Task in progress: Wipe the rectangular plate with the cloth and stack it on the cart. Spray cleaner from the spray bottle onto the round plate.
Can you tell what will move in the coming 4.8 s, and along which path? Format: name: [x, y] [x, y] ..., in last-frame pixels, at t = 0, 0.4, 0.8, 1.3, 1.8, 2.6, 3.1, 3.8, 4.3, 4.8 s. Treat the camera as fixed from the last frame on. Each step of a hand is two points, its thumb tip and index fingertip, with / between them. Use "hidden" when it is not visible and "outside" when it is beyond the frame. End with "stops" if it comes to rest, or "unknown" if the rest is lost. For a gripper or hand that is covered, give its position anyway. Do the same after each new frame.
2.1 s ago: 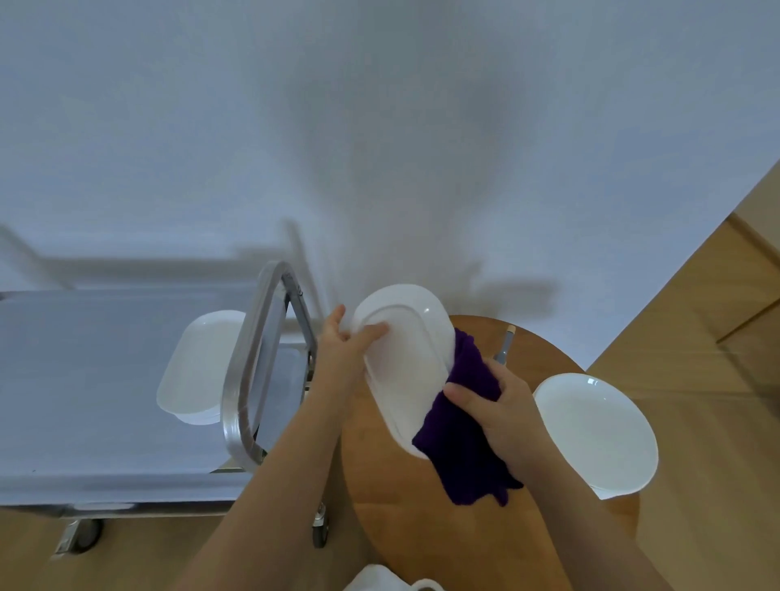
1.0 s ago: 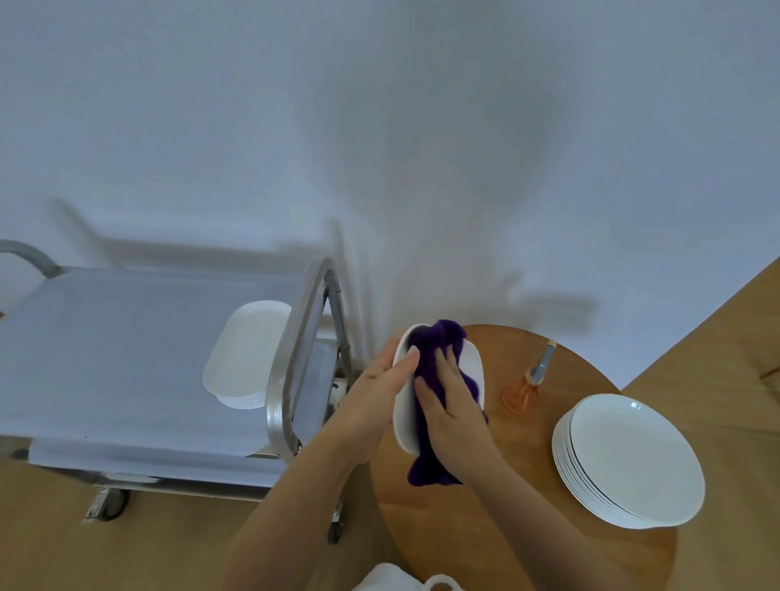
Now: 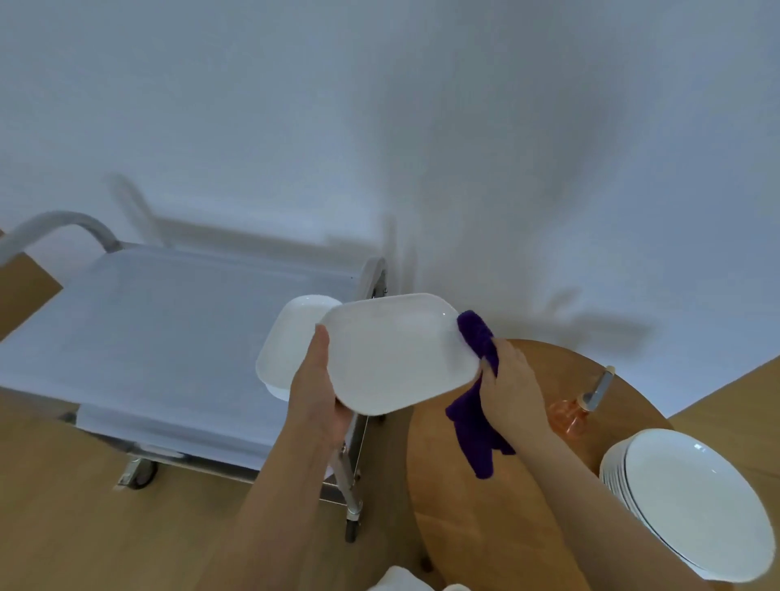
white rectangular plate: [397, 353] [320, 330] [284, 315] [303, 347] [307, 346] [298, 339] stops
purple cloth: [473, 402] [387, 368] [357, 337] [362, 343] [365, 345] [512, 420] [559, 514] [550, 494] stops
white round plate: [700, 503] [700, 503] [700, 503] [700, 503] [700, 503] [700, 503] [700, 503] [700, 503] [682, 498] [687, 498]
left hand: [321, 321]/[347, 315] [244, 345]/[259, 340] [235, 348]/[241, 370] [275, 373]/[285, 388] [284, 367]/[283, 397] [506, 408]/[502, 409] [543, 477]/[558, 484] [631, 478]/[612, 453] [629, 484]/[612, 442] [630, 484]/[622, 447]
right hand: [486, 356]/[480, 340] [400, 304]/[388, 311] [357, 281]/[349, 289] [366, 293]/[358, 301] [372, 300]/[364, 305] [517, 372]/[514, 374] [574, 471]/[573, 475] [658, 493]/[654, 488] [755, 533]/[755, 527] [758, 520]/[769, 510]

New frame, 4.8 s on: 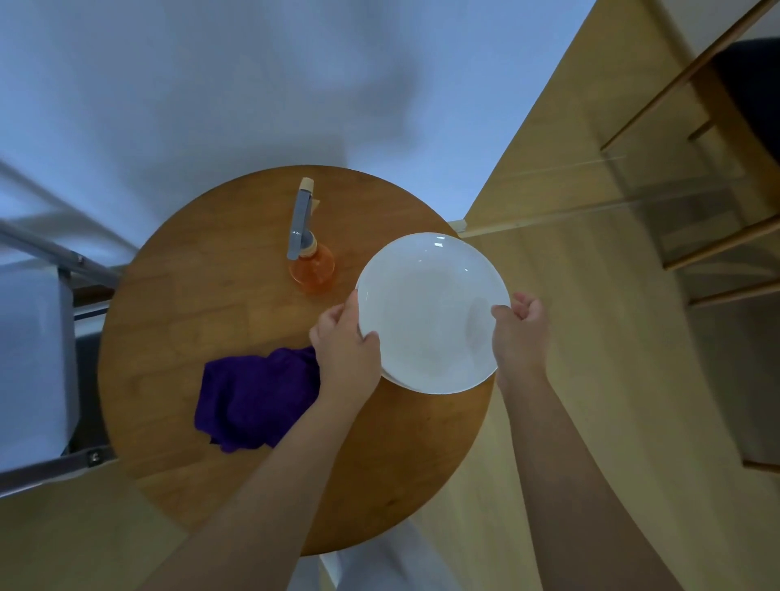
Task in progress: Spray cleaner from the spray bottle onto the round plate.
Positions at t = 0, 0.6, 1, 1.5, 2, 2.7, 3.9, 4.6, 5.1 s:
orange spray bottle: [308, 247] [308, 247] [308, 247] [308, 247] [278, 231] [175, 387] [200, 540] [219, 464] [240, 467]
white round plate: [434, 313] [433, 308] [421, 309] [196, 344] [155, 342] [143, 345] [177, 366] [241, 290] [250, 290]
left hand: [366, 331]/[356, 286] [378, 297]/[364, 273] [352, 301]/[348, 285] [77, 377]/[123, 345] [27, 384]/[74, 357] [7, 372]/[54, 348] [58, 387]/[91, 368] [162, 284]/[183, 281] [180, 299]/[171, 299]
right hand: [497, 308]/[509, 290] [494, 312]/[506, 292] [482, 294]/[496, 275] [296, 268]/[322, 201] [261, 251]/[276, 182] [102, 342]/[134, 319] [167, 488]/[157, 482] [194, 433]/[204, 391] [216, 425]/[232, 387]

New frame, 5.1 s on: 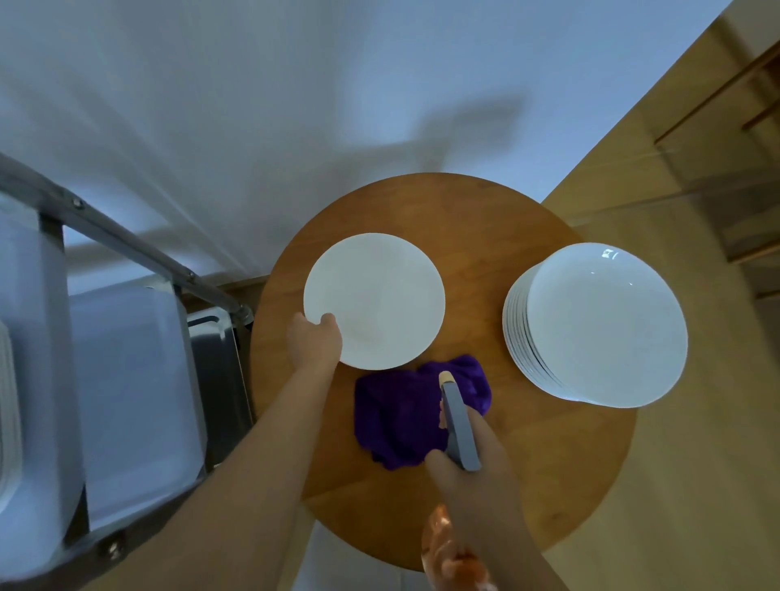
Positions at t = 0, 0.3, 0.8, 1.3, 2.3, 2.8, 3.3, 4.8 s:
orange spray bottle: [458, 490] [535, 501] [687, 491] [690, 472] [609, 527] [612, 516] [569, 497] [653, 478]
white round plate: [374, 301] [358, 299] [358, 299] [358, 299] [358, 299] [358, 299] hidden hidden
white round plate: [607, 324] [607, 324] [607, 324] [610, 320] [546, 314] [444, 324] [366, 299] [360, 298]
white round plate: hidden hidden hidden hidden [596, 321] [596, 321] [596, 321] [579, 323]
left hand: [325, 314]/[307, 314] [455, 301]/[458, 326] [534, 322]/[508, 324] [531, 309]/[524, 314] [459, 313]/[480, 311] [364, 335]/[383, 334] [319, 331]/[321, 327] [530, 321]/[514, 334]
right hand: [426, 446]/[434, 407] [499, 439]/[514, 408] [639, 434]/[653, 415] [633, 410]/[655, 395] [528, 457]/[549, 439] [557, 444]/[599, 456] [527, 444]/[549, 452] [610, 423]/[625, 394]

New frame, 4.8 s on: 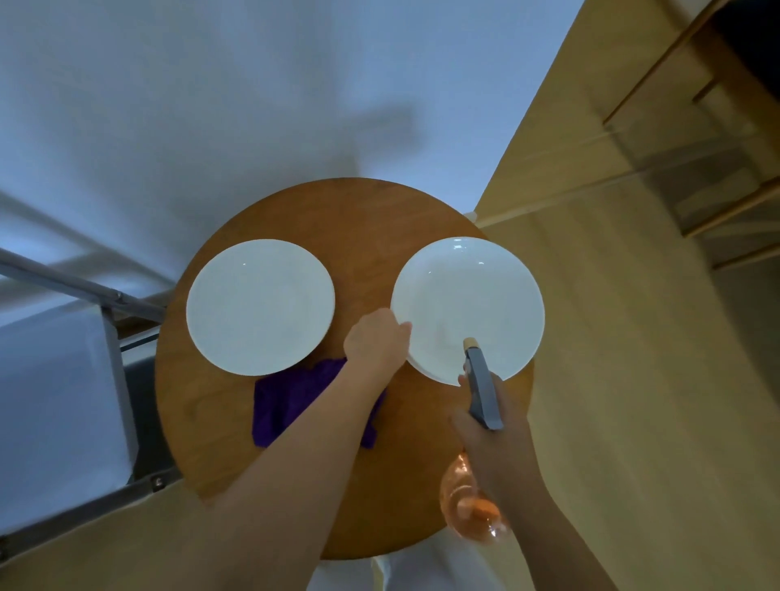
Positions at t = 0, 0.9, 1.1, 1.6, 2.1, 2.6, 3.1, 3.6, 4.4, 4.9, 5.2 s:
orange spray bottle: [477, 451] [469, 456] [433, 494] [452, 498] [379, 496] [345, 468] [346, 470] [422, 457] [503, 448] [490, 462] [443, 482]
white round plate: [468, 311] [443, 305] [437, 304] [372, 313] [265, 308] [260, 308] stops
white round plate: hidden [496, 311] [496, 311] [496, 311] [496, 311] [496, 311] [496, 311] [496, 311] [459, 305] [430, 306] [421, 307]
left hand: [406, 314]/[396, 327] [367, 289]/[379, 287] [357, 294]/[364, 288] [287, 318]/[298, 312] [190, 328]/[212, 324] [188, 328]/[208, 334] [210, 329]/[174, 318] [403, 320]/[387, 334] [403, 310]/[399, 319] [362, 318]/[368, 310] [346, 325]/[350, 317]
right hand: [448, 403]/[455, 375] [435, 395]/[448, 386] [384, 430]/[391, 422] [430, 436]/[439, 456] [355, 449]/[358, 451] [320, 426]/[334, 426] [320, 429]/[321, 422] [396, 400]/[412, 394] [472, 393]/[473, 377] [464, 392]/[465, 384] [397, 430]/[403, 416]

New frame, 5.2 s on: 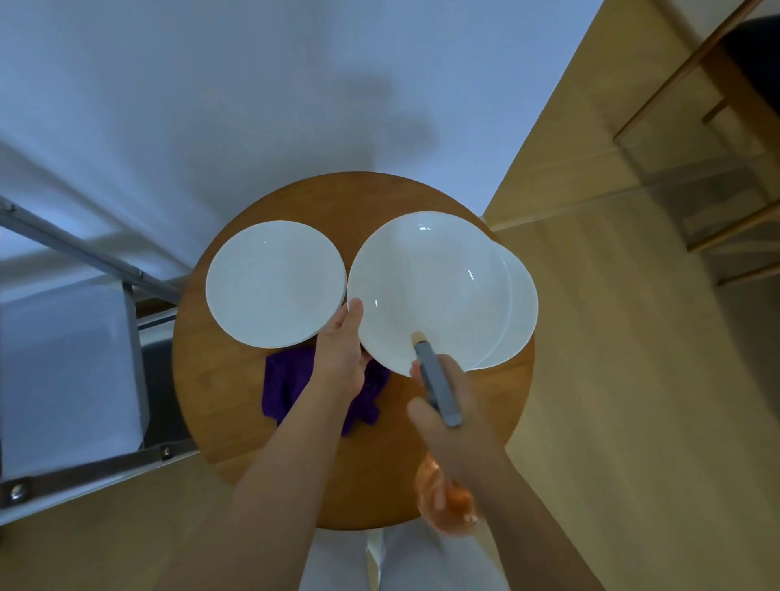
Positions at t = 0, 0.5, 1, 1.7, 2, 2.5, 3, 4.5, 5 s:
orange spray bottle: [444, 441] [444, 478] [357, 475] [344, 459] [374, 445] [477, 420] [503, 421] [372, 460] [356, 447]
white round plate: [429, 292] [359, 295] [284, 286] [275, 281] [275, 281] [275, 281] [275, 281] [275, 281] hidden
white round plate: [522, 305] [522, 305] [522, 305] [522, 305] [522, 305] [522, 305] [455, 304] [307, 280] [280, 281]
left hand: [358, 302]/[362, 295] [291, 314]/[297, 312] [226, 308]/[231, 305] [222, 307]/[203, 299] [300, 302]/[267, 274] [413, 311]/[406, 327] [410, 298]/[405, 295] [228, 296]/[236, 290] [204, 292]/[216, 308]
right hand: [403, 394]/[409, 379] [419, 410]/[420, 410] [329, 439]/[321, 412] [312, 427]/[307, 399] [344, 407]/[345, 386] [447, 378]/[453, 364] [476, 364]/[479, 355] [354, 424]/[356, 395] unknown

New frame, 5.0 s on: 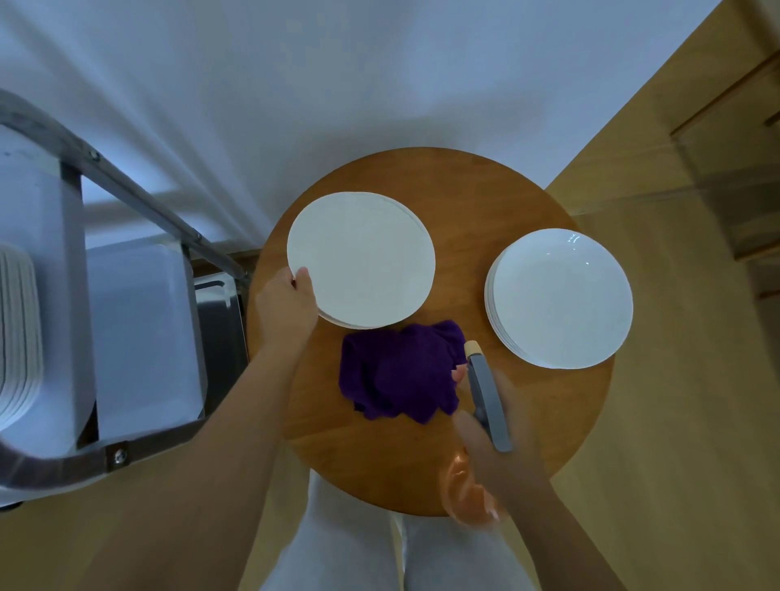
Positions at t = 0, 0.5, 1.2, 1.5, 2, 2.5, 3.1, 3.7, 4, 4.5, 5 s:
orange spray bottle: [500, 448] [483, 434] [590, 427] [617, 421] [614, 420] [583, 469] [535, 463] [470, 451] [462, 445] [472, 432] [568, 432]
white round plate: [562, 299] [562, 299] [562, 299] [564, 293] [559, 277] [545, 272] [478, 276] [366, 257] stops
left hand: [298, 265]/[309, 282] [309, 270]/[273, 255] [503, 299]/[480, 303] [498, 295]/[501, 307] [501, 293]/[512, 274] [477, 291]/[488, 273] [410, 298]/[421, 282] [311, 283]/[314, 269] [299, 271]/[301, 267] [313, 277]/[280, 269] [505, 306]/[489, 317]

